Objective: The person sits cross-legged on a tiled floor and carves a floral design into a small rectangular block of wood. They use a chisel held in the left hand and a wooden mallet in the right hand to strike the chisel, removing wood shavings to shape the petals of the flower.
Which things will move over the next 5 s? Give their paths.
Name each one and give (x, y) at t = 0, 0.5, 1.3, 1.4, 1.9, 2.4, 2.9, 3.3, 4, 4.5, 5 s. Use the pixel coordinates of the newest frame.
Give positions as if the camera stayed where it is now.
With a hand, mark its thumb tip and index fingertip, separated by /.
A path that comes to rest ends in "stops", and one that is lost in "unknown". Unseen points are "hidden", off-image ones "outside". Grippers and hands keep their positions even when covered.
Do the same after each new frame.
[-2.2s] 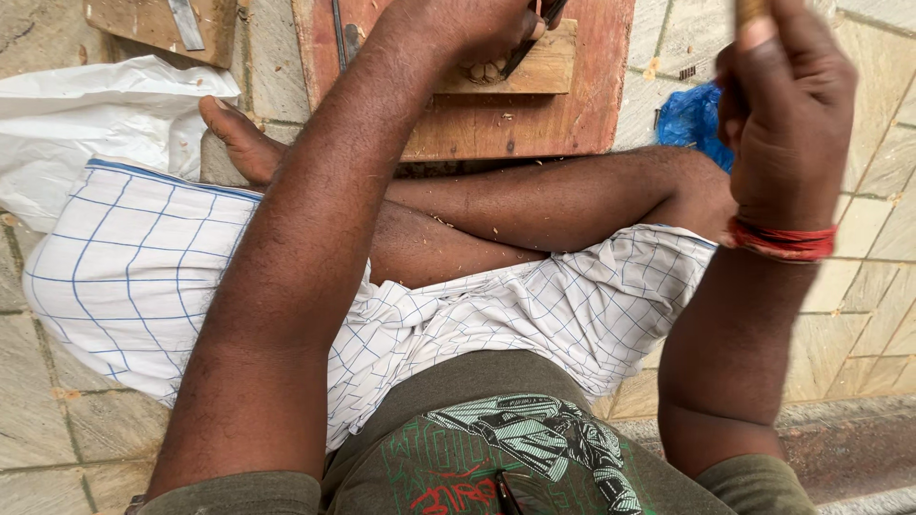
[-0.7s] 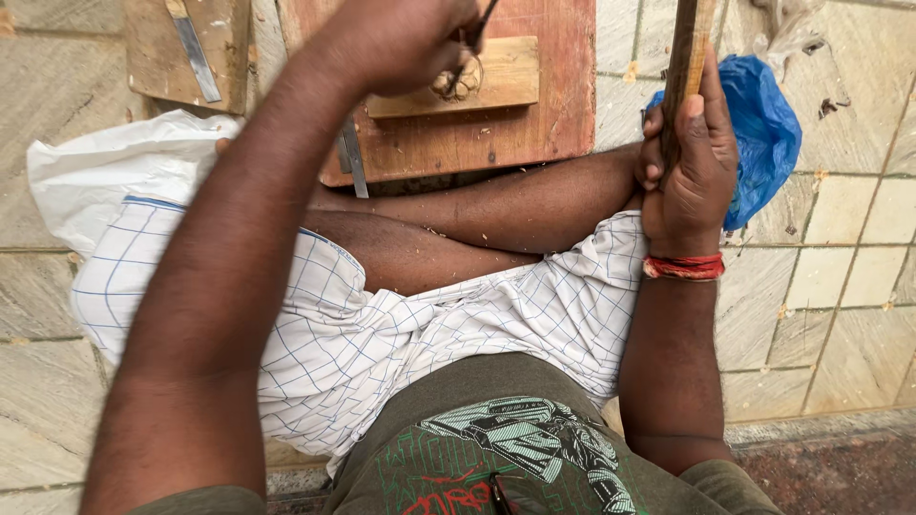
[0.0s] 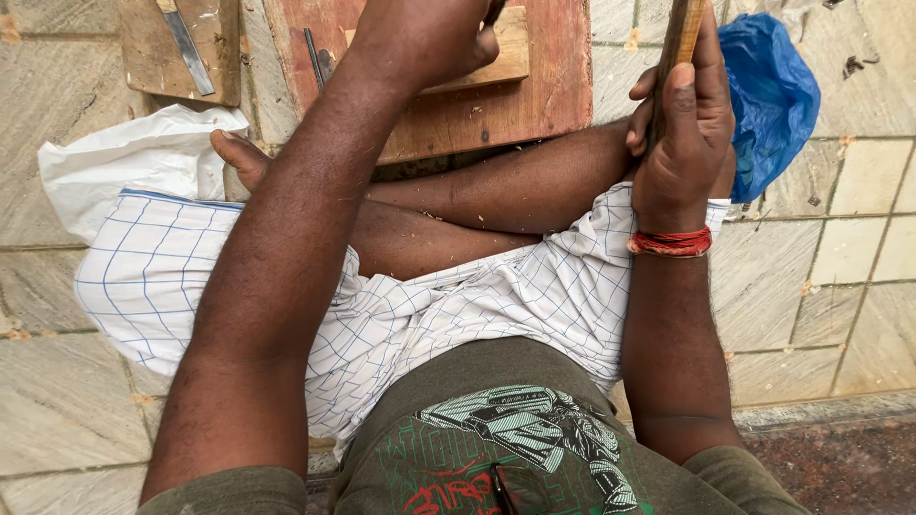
long wooden mallet stick: (684, 31) (660, 34) outside outside outside outside outside (633, 23) (635, 79) (673, 85) (624, 81)
thin dark metal chisel: (494, 11) (411, 54) (298, 130) (294, 134) (307, 117) stops
dark metal chisel with wide flat tip: (325, 64) (325, 64) (325, 64) (325, 64) (325, 64) (325, 72) (320, 13) (408, 9) hidden hidden hidden
left hand: (476, 29)/(477, 13) (418, 61)/(412, 59) (308, 127)/(295, 121) (306, 129)/(296, 122) (333, 116)/(308, 124) (335, 97)/(310, 111) (351, 56)/(341, 45) (436, 45)/(437, 24) (470, 44)/(454, 30) (469, 35)/(459, 35) (470, 50)/(456, 43)
right hand: (687, 71)/(697, 20) (653, 81)/(674, 30) (639, 89)/(668, 30) (642, 93)/(672, 33) (640, 110)/(670, 53) (632, 114)/(662, 54) (631, 105)/(664, 47) (617, 102)/(650, 46) (599, 91)/(628, 60) (627, 64)/(640, 60) (612, 87)/(628, 50)

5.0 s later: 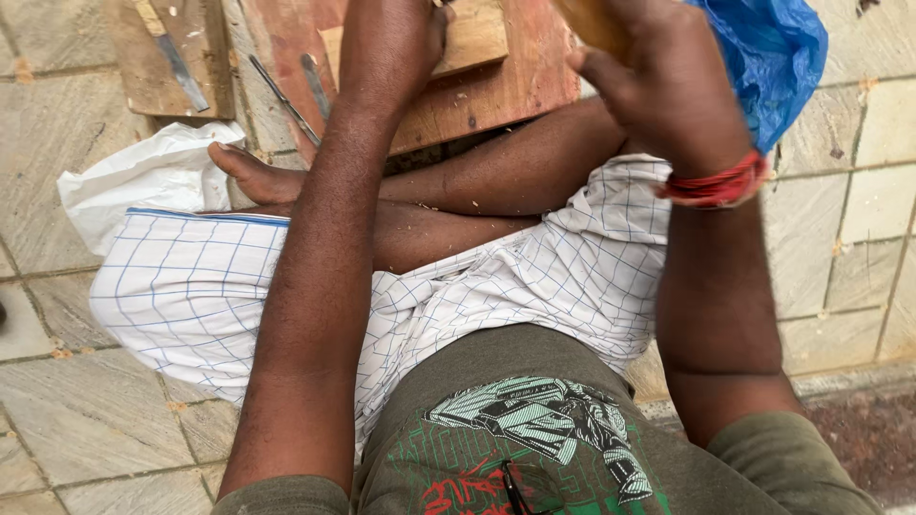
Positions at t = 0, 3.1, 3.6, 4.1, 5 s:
long wooden mallet stick: (594, 17) hidden hidden hidden (345, 256)
dark metal chisel with wide flat tip: hidden (424, 11) (430, 5) (429, 6) (448, 91)
left hand: (448, 11)/(433, 5) (432, 32)/(416, 25) (440, 22)/(423, 16) (438, 27)/(430, 25) (453, 103)/(459, 97)

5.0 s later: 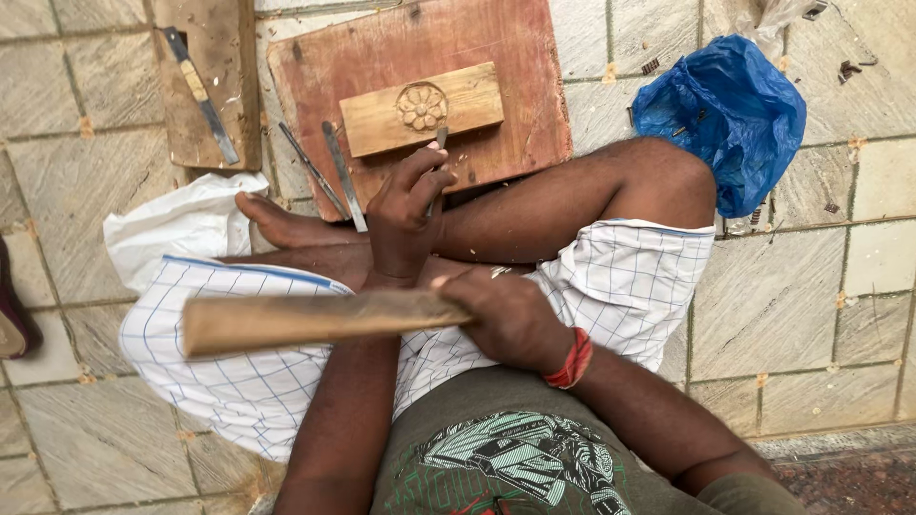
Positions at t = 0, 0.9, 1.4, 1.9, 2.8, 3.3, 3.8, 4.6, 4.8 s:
long wooden mallet stick: (336, 318) (366, 239) (378, 224) (351, 268) (562, 109) (552, 101) (598, 64) (551, 59) (552, 67)
dark metal chisel with wide flat tip: (435, 172) (436, 183) (444, 177) (433, 184) (383, 133) (424, 85) (473, 51) (477, 56) (490, 63)
left hand: (443, 179)/(446, 175) (457, 185)/(450, 174) (457, 181)/(455, 171) (443, 168)/(450, 167) (411, 127)/(403, 120) (444, 110)/(440, 88) (459, 87)/(462, 73) (459, 92)/(465, 80) (460, 92)/(464, 88)
right hand: (451, 314)/(450, 281) (457, 268)/(457, 235) (463, 259)/(462, 236) (438, 286)/(438, 250) (532, 204)/(523, 177) (529, 201)/(514, 174) (582, 97)/(618, 32) (551, 87)/(572, 17) (559, 82)/(587, 19)

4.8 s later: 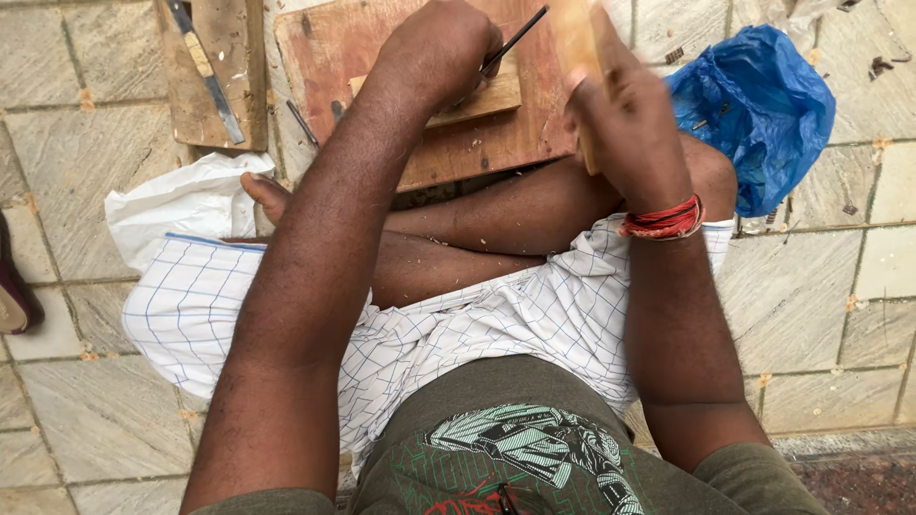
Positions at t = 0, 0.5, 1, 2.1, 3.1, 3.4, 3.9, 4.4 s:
long wooden mallet stick: (575, 50) (625, 45) (547, 34) outside (538, 27) (563, 36) (603, 41) (591, 49)
dark metal chisel with wide flat tip: (507, 46) (432, 107) (361, 166) (350, 143) (445, 15) (467, 35) (476, 37) hidden
left hand: (474, 74)/(479, 71) (456, 104)/(461, 104) (376, 199)/(368, 190) (367, 185)/(353, 196) (452, 35)/(444, 15) (458, 40)/(465, 23) (457, 41)/(461, 33) unknown
right hand: (583, 65)/(615, 1) (606, 76)/(645, 18) (537, 114)/(581, 41) (492, 99)/(491, 106) (534, 134)/(575, 24) (552, 81)/(576, 47) (589, 61)/(606, 7) (590, 58)/(607, 8)

